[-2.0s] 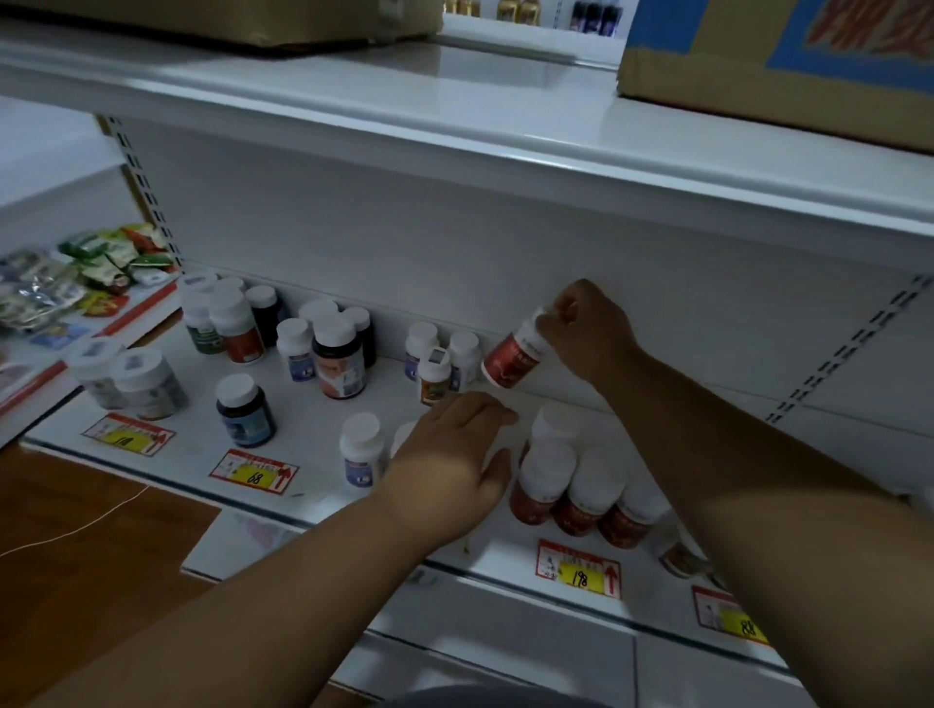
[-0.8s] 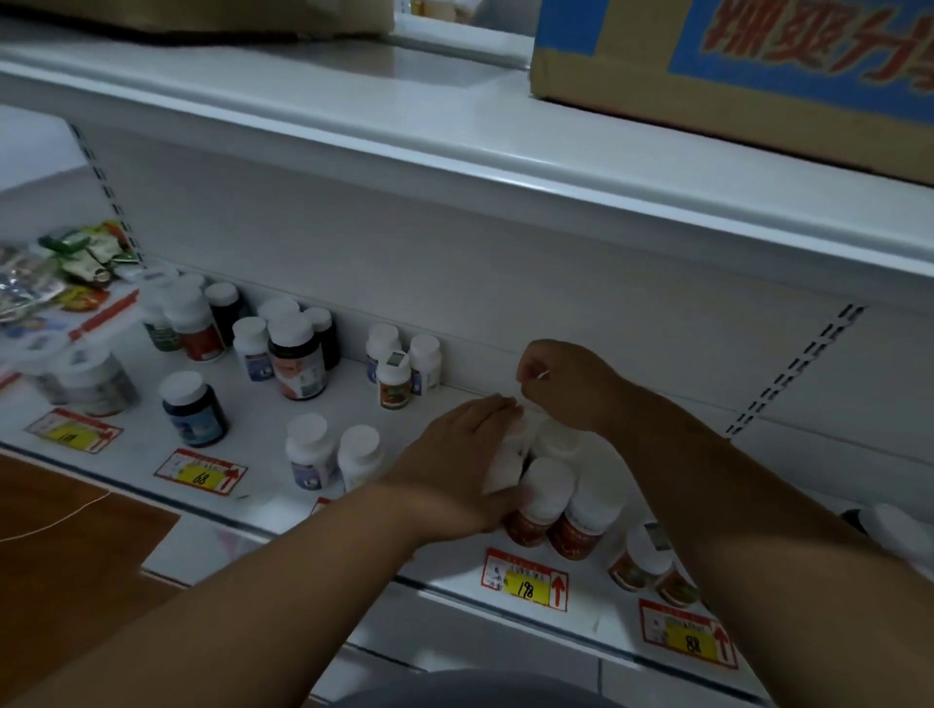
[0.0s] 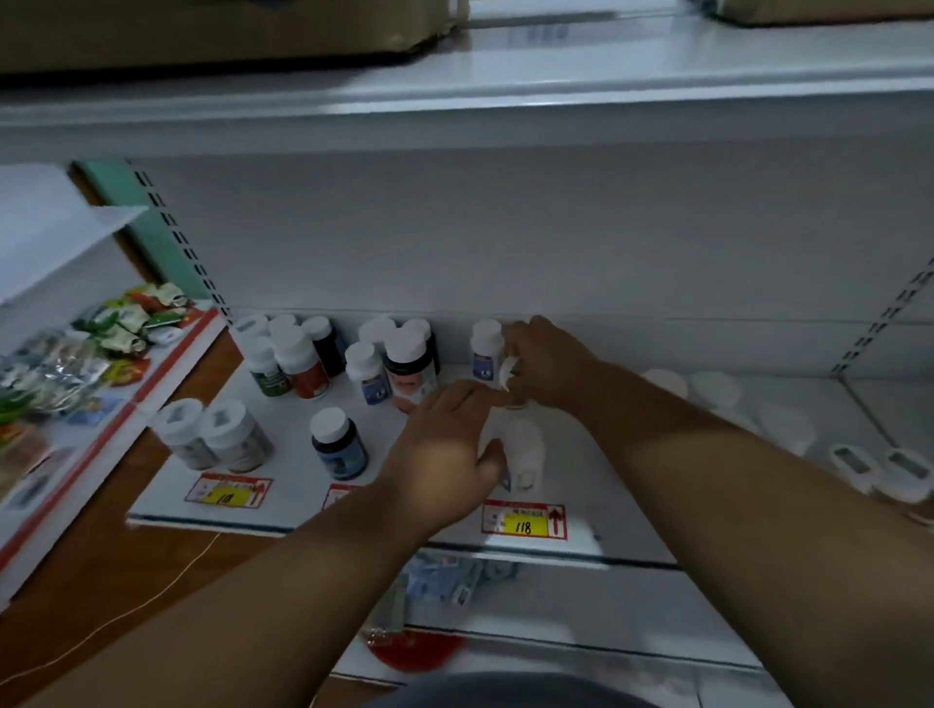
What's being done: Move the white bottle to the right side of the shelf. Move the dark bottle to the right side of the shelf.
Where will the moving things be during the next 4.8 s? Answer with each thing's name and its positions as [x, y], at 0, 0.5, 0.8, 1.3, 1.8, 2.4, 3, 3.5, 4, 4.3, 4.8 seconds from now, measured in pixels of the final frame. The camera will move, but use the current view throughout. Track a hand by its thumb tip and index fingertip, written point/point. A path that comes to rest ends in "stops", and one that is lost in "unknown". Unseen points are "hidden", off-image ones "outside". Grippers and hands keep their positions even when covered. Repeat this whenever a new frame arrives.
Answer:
small white bottle with orange label: [511, 380] [684, 391] outside [871, 417] [831, 427] [828, 430] stops
small white bottle with blue label: [530, 352] [530, 352] [530, 352] [530, 352] [530, 352] [530, 352] [526, 359] [577, 391] [560, 466] stops
left hand: [491, 442]/[500, 400] [714, 421]/[657, 337] outside/[885, 359] [904, 513]/[888, 462] [887, 521]/[873, 466] [752, 447]/[760, 413] [493, 418]/[511, 388] [531, 470]/[533, 409] [531, 474]/[534, 411] [532, 477]/[532, 420] [516, 442]/[496, 391]
right hand: [512, 378]/[517, 350] [705, 330]/[706, 334] outside [870, 400]/[862, 375] [822, 439]/[817, 417] [754, 357]/[751, 358] [528, 356]/[533, 327] [582, 365]/[589, 338] [555, 456]/[550, 416] [553, 456]/[549, 416] [501, 322]/[499, 306]

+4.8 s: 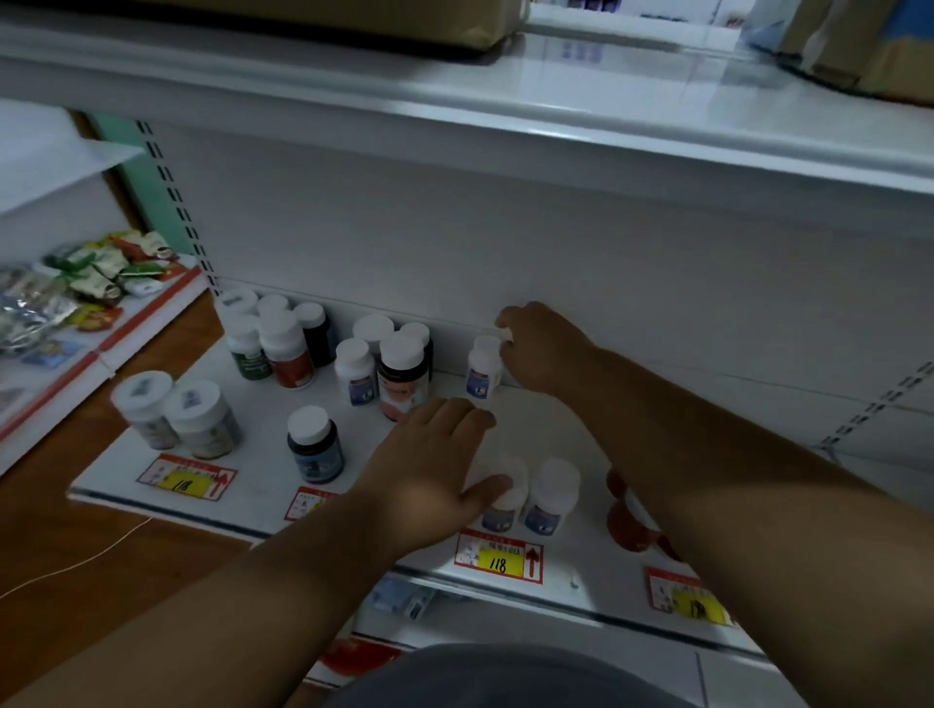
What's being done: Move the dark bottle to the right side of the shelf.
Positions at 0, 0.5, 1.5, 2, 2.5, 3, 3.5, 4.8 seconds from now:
small white bottle with blue label: [485, 368] [454, 386] [454, 435] stops
large dark bottle with pink label: [403, 377] [403, 377] [403, 377] [398, 373] [554, 448] outside outside outside
left hand: [506, 476]/[491, 418] [433, 497]/[448, 470] [403, 483]/[419, 445] [322, 430]/[339, 398] [581, 526]/[569, 419] outside outside outside
right hand: [504, 343]/[503, 325] [472, 358]/[484, 345] [437, 390]/[431, 364] [389, 359]/[406, 325] [576, 409]/[588, 372] outside outside outside

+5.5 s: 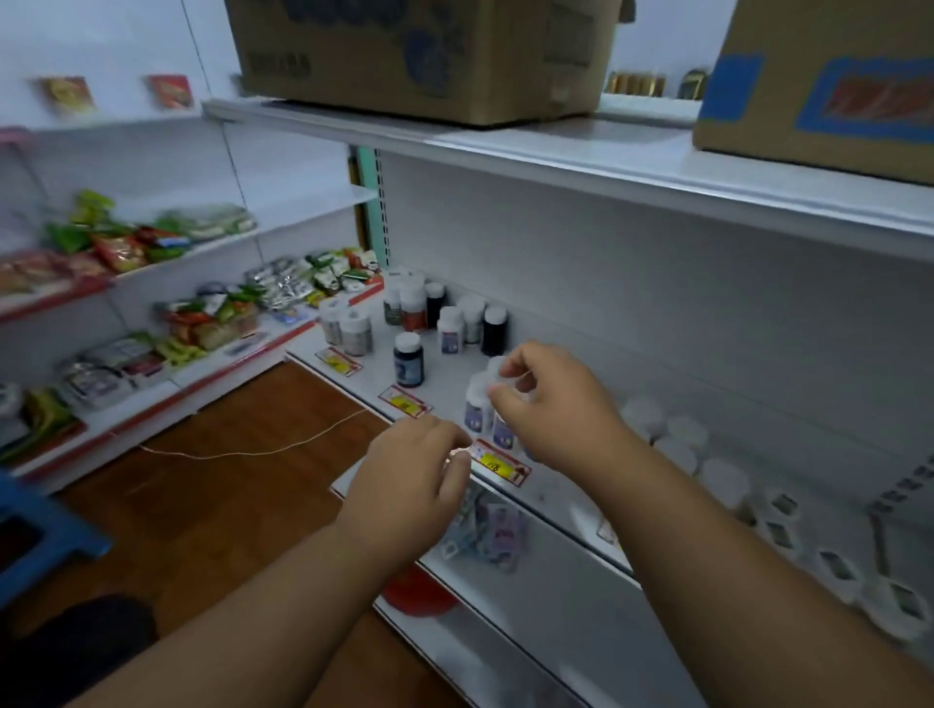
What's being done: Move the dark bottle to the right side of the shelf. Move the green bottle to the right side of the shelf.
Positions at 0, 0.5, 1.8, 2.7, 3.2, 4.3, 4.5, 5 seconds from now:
small white bottle with blue label: [451, 330] [448, 333] [549, 366] hidden hidden [520, 377] stops
dark bottle with blue label: [495, 330] [495, 330] [495, 330] [491, 332] [476, 315] [417, 364] stops
wide white bottle with gold markings: [471, 318] [471, 318] [471, 318] [471, 318] [471, 318] [471, 318] [471, 318] [455, 308]
left hand: [467, 449]/[468, 441] [410, 364]/[412, 359] [497, 395]/[526, 334] [442, 343]/[451, 313] [401, 353]/[423, 327] [396, 351]/[419, 332] [395, 346]/[415, 325] [393, 316]/[403, 293]
right hand: [491, 386]/[502, 378] [441, 309]/[440, 297] [542, 334]/[554, 321] [486, 314]/[497, 311] [489, 300]/[490, 296] [415, 362]/[417, 347] [431, 311]/[445, 309] [445, 302]/[469, 285]

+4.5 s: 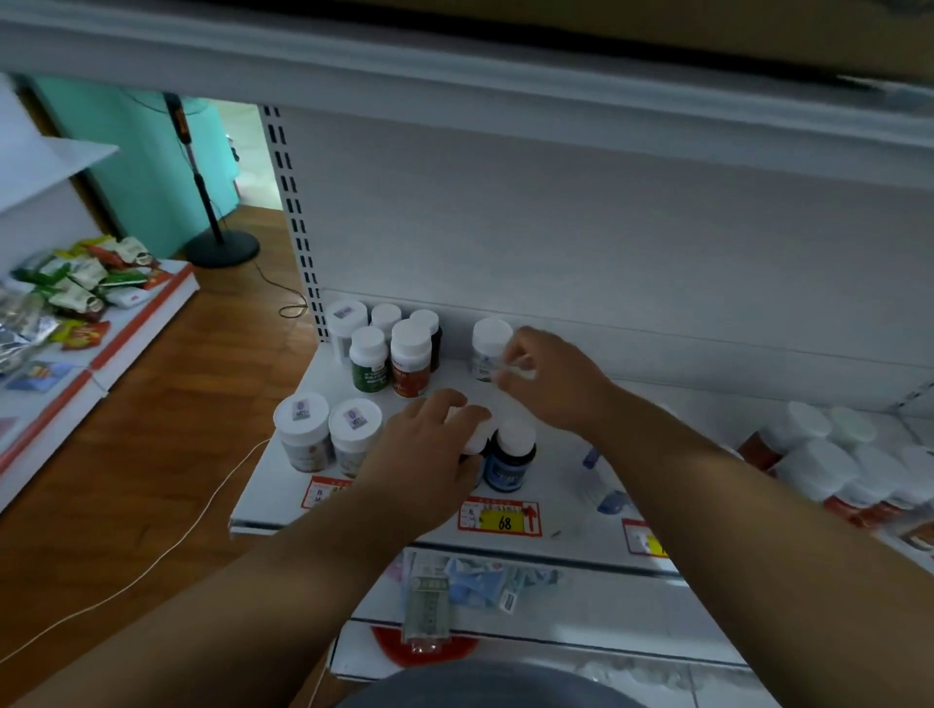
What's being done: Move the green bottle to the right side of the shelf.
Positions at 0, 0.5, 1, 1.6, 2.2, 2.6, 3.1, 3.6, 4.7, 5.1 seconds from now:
wide white bottle with gold markings: [490, 349] [485, 345] [531, 389] [690, 468] [416, 441] [395, 447] stops
white bottle with red label: [410, 359] [410, 359] [410, 359] [410, 359] [410, 359] [410, 359] [408, 358] [420, 328] outside [894, 415]
left hand: [476, 453]/[483, 405] [470, 414]/[456, 367] [563, 445]/[522, 373] [768, 535]/[667, 427] [359, 423]/[355, 396] [347, 454]/[365, 386] [356, 451]/[359, 380] [366, 368]/[347, 300] outside/[926, 398] outside/[869, 396]
right hand: [493, 374]/[505, 362] [476, 344]/[493, 308] [531, 347]/[533, 343] [704, 412]/[689, 409] [393, 438]/[418, 403] [382, 448]/[392, 419] [387, 350]/[404, 313] [428, 303]/[427, 280] outside [912, 398]/[911, 380]

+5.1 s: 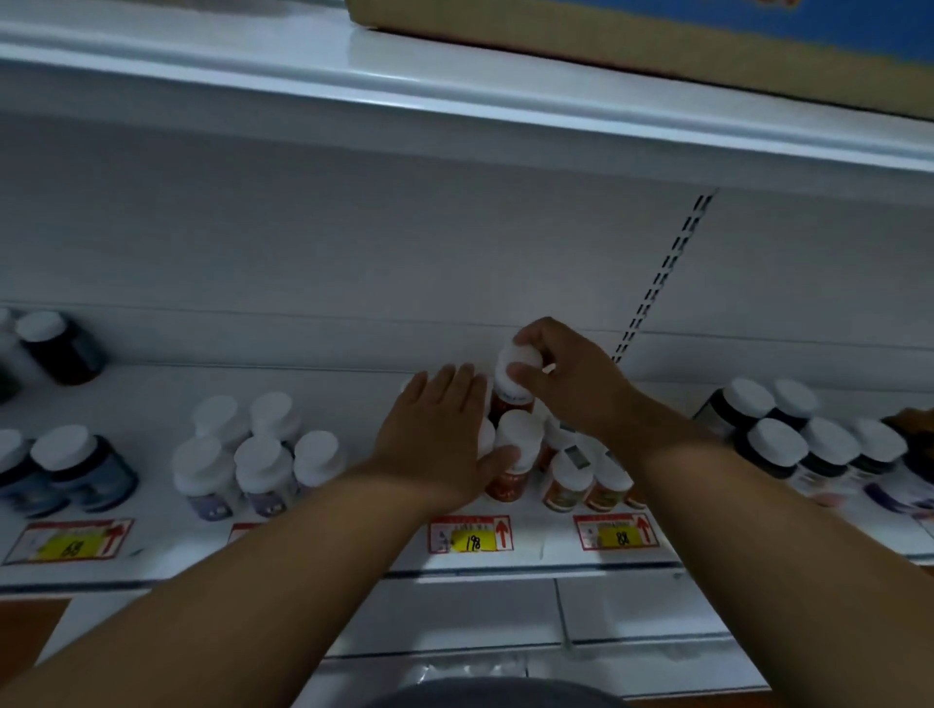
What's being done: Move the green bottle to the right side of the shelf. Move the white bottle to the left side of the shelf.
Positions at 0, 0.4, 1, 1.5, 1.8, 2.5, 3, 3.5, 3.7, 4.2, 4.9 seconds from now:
dark bottle with blue label: [60, 347] [60, 347] [60, 347] [60, 347] [55, 349] [18, 365] [99, 455] [103, 486] [114, 473] [102, 476] [102, 476]
left hand: [516, 444]/[482, 365] [516, 452]/[485, 367] [266, 404]/[263, 349] outside outside outside [69, 482]/[94, 410] [61, 476]/[87, 414] [56, 479]/[88, 417] outside/[38, 379] outside
right hand: [511, 363]/[515, 345] [502, 390]/[504, 376] [343, 350]/[360, 334] outside [30, 344]/[47, 318] outside/[47, 337] [56, 389]/[140, 393] [95, 475]/[120, 437] [107, 454]/[133, 433] [74, 411]/[137, 390] outside

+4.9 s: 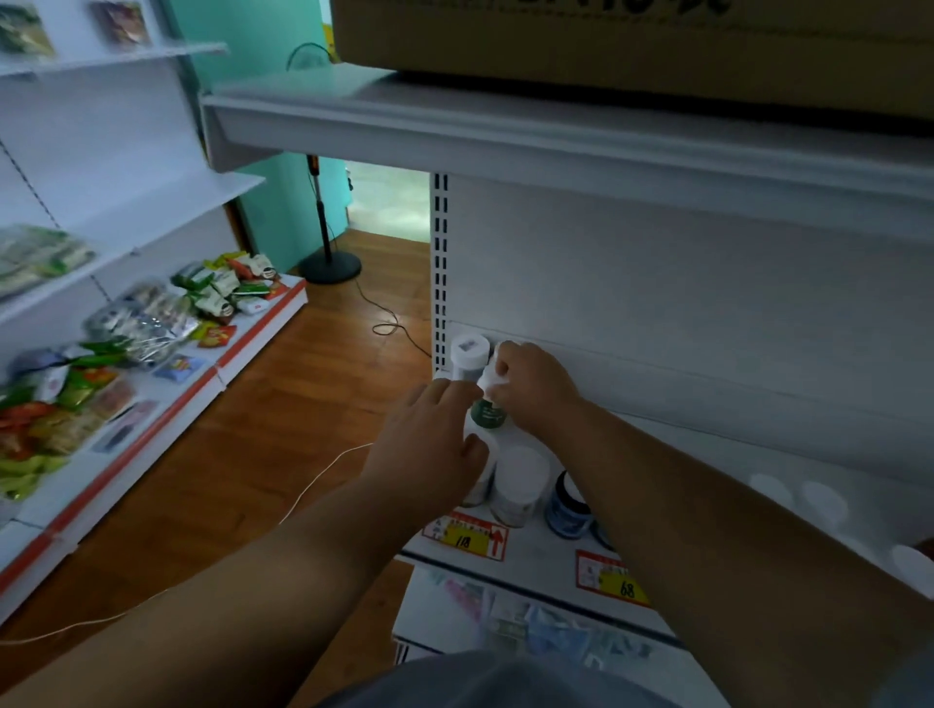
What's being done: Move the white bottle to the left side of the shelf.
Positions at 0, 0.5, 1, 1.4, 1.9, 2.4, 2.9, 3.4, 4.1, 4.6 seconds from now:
white bottle with green label: [490, 401] [744, 454] outside hidden hidden hidden outside outside hidden hidden
left hand: [482, 433]/[483, 385] [779, 481]/[746, 419] outside unknown
right hand: [496, 383]/[504, 375] [771, 406]/[768, 396] outside unknown

